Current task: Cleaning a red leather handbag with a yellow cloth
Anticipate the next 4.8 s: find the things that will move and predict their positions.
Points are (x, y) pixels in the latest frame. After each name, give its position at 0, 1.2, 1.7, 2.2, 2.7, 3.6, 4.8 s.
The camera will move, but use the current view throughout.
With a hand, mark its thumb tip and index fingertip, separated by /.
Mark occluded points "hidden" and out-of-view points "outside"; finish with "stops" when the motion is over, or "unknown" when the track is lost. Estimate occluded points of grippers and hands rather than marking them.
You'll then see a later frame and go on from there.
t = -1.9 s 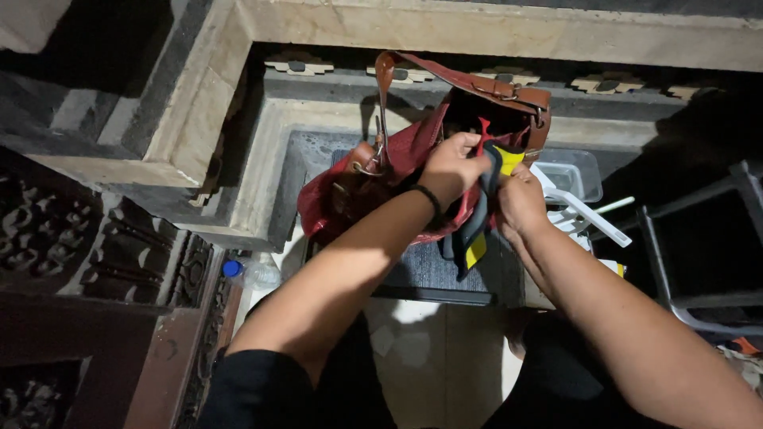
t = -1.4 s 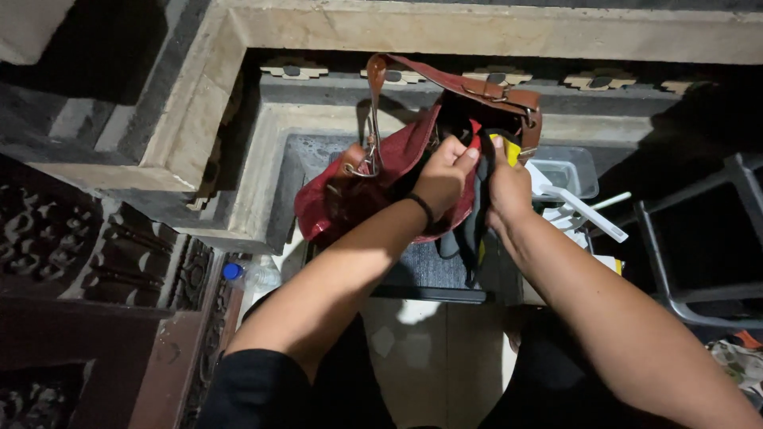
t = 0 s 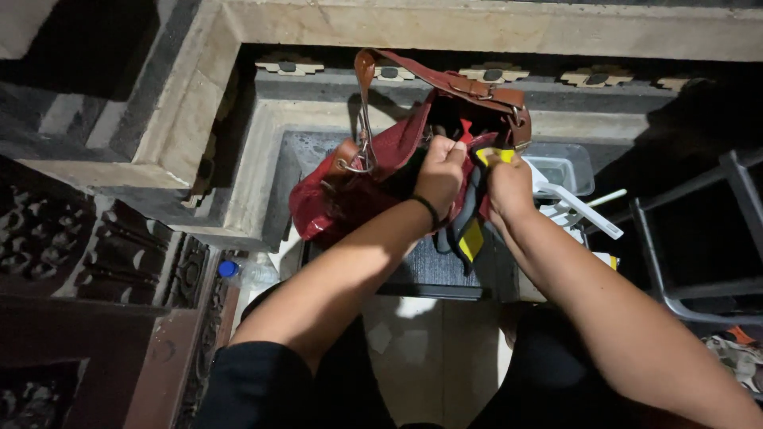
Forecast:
yellow and grey cloth: (475, 209) (475, 205) (471, 203) (468, 211) (464, 216) (470, 209) (467, 195)
left hand: (458, 145)/(461, 151) (457, 139)/(462, 141) (455, 145)/(464, 142) (451, 141)/(458, 138) (464, 218)/(451, 182) (450, 207)/(444, 186) (438, 172)/(448, 168)
right hand: (485, 151)/(487, 153) (462, 176)/(470, 158) (448, 171)/(463, 164) (433, 179)/(440, 180) (446, 176)/(453, 183) (479, 159)/(481, 173) (480, 159)/(484, 157)

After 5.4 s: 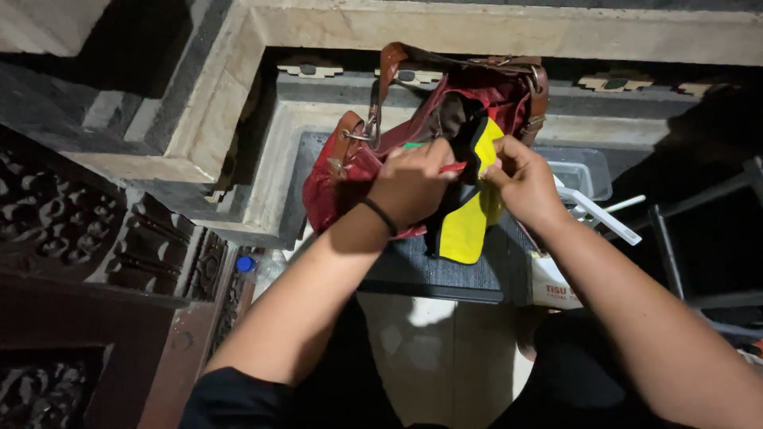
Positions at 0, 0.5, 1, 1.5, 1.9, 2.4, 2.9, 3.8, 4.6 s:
yellow and grey cloth: (472, 200) (481, 201) (478, 197) (447, 208) (460, 200) (475, 186) (459, 205) (450, 210) (441, 213)
left hand: (455, 175)/(444, 165) (443, 171)/(431, 167) (447, 184)/(443, 177) (442, 181)/(438, 174) (444, 182)/(441, 180) (443, 164)/(435, 164) (442, 169)/(454, 154) (440, 161)/(456, 149) (431, 158)/(446, 140)
right hand: (481, 168)/(482, 157) (495, 158)/(500, 148) (465, 179)/(475, 162) (460, 185)/(453, 162) (477, 162)/(471, 147) (487, 157)/(489, 137) (454, 178)/(462, 156) (454, 177)/(454, 159) (434, 219)/(448, 166)

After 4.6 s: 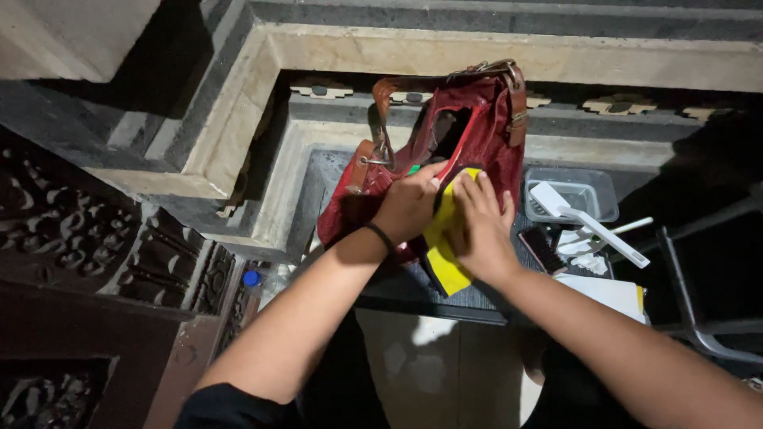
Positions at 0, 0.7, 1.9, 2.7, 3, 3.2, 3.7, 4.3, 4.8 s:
yellow and grey cloth: (448, 232) (450, 237) (464, 228) (468, 229) (478, 220) (469, 231) (482, 217) (481, 217) (469, 242)
left hand: (439, 178)/(453, 161) (441, 180)/(460, 162) (447, 195)/(461, 176) (447, 219)/(441, 217) (451, 226)/(446, 230) (451, 217)/(443, 221) (456, 231)/(450, 223) (458, 232)/(450, 225) (456, 229)/(444, 205)
right hand: (441, 238)/(455, 187) (442, 244)/(457, 195) (463, 172)/(463, 178) (476, 172)/(482, 193) (503, 156)/(498, 173) (473, 195)/(468, 201) (494, 154)/(492, 164) (500, 149)/(499, 155) (465, 204)/(455, 208)

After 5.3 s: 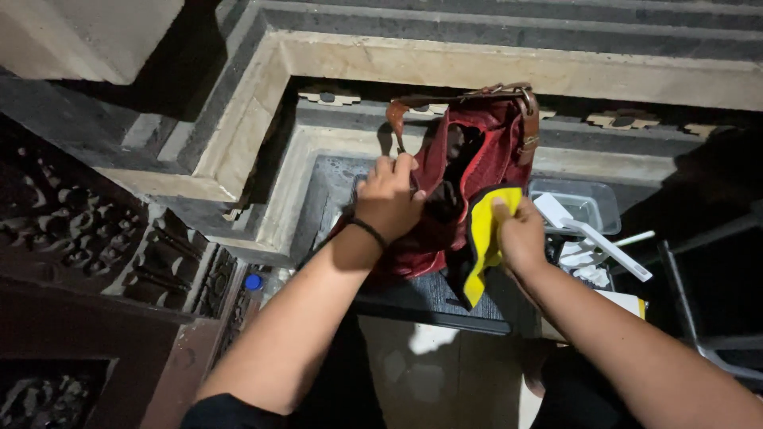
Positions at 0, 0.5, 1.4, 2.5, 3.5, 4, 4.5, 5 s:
red leather handbag: (439, 185) (458, 178) (470, 184) (465, 185) (461, 188) (475, 183) stops
yellow and grey cloth: (482, 241) (478, 221) (473, 236) (475, 249) (491, 242) (496, 225) (480, 229) (465, 240)
left hand: (423, 199)/(412, 170) (422, 184)/(414, 171) (416, 193)/(409, 187) (425, 185)/(412, 183) (419, 182)/(407, 178) (426, 181)/(415, 176) (415, 170)/(401, 162) (417, 166)/(405, 159)
right hand: (500, 200)/(496, 203) (460, 239)/(458, 198) (478, 199)/(479, 202) (463, 233)/(475, 222) (512, 212)/(513, 198) (433, 254)/(441, 218) (426, 229)/(436, 208) (439, 225)/(446, 225)

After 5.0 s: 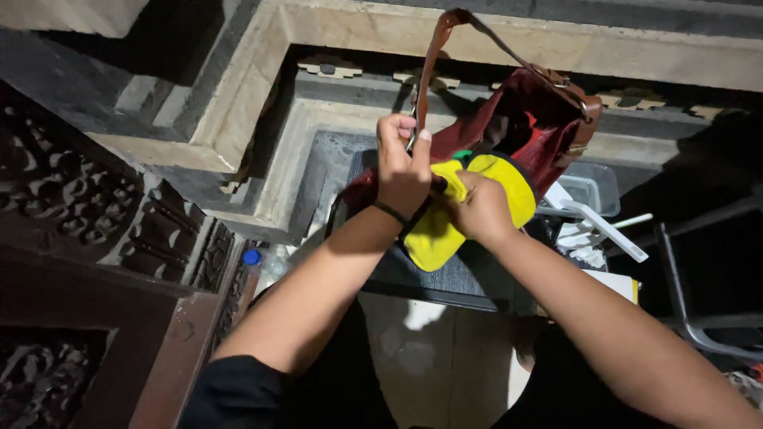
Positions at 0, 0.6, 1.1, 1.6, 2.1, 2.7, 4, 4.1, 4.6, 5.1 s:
red leather handbag: (479, 153) (477, 153) (463, 152) (471, 150) (468, 157) (466, 161) (461, 156) (459, 158) (464, 156) (452, 163)
yellow and grey cloth: (467, 210) (469, 210) (529, 183) (450, 220) (492, 223) (501, 222) (508, 230) (514, 229) (482, 236) (482, 238)
left hand: (423, 131)/(410, 124) (410, 123)/(400, 115) (403, 123)/(393, 115) (404, 121)/(391, 109) (415, 127)/(407, 92) (433, 155)/(418, 145) (458, 176)/(452, 167) (460, 169)/(451, 166) (486, 180)/(465, 161) (468, 181)/(461, 175)
right hand: (441, 194)/(448, 195) (455, 195)/(456, 189) (584, 143)/(603, 161) (478, 203)/(476, 188) (527, 183)/(522, 177) (530, 152)/(529, 153) (521, 148)/(532, 126) (544, 155)/(549, 133) (477, 183)/(485, 160) (506, 177)/(497, 164)

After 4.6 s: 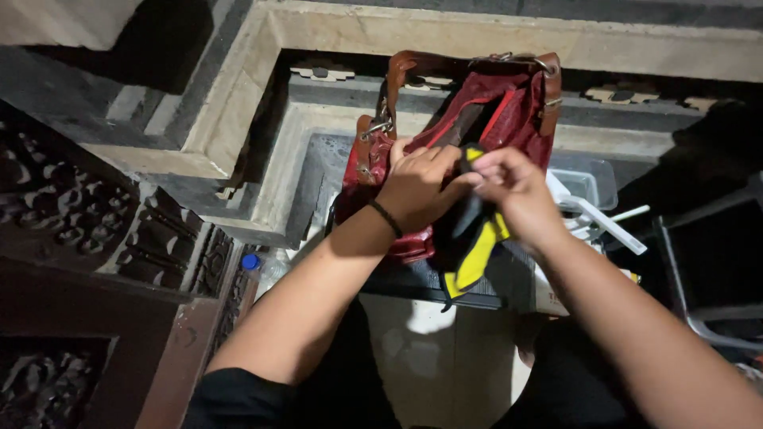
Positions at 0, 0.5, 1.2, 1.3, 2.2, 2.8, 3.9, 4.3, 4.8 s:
yellow and grey cloth: (475, 236) (476, 238) (485, 226) (499, 222) (472, 225) (452, 227) (462, 227) (449, 229) (459, 223)
left hand: (475, 181)/(455, 162) (460, 182)/(453, 176) (456, 160)/(481, 135) (451, 159)/(477, 128) (459, 170)/(460, 120) (451, 157)/(466, 109) (435, 152)/(442, 104) (442, 160)/(450, 108) (463, 160)/(465, 128)
right hand: (468, 184)/(475, 161) (498, 177)/(488, 164) (508, 179)/(507, 157) (534, 159)/(540, 143) (460, 185)/(465, 165) (461, 176)/(470, 162) (438, 204)/(446, 171) (451, 187)/(460, 175) (476, 167)/(470, 153)

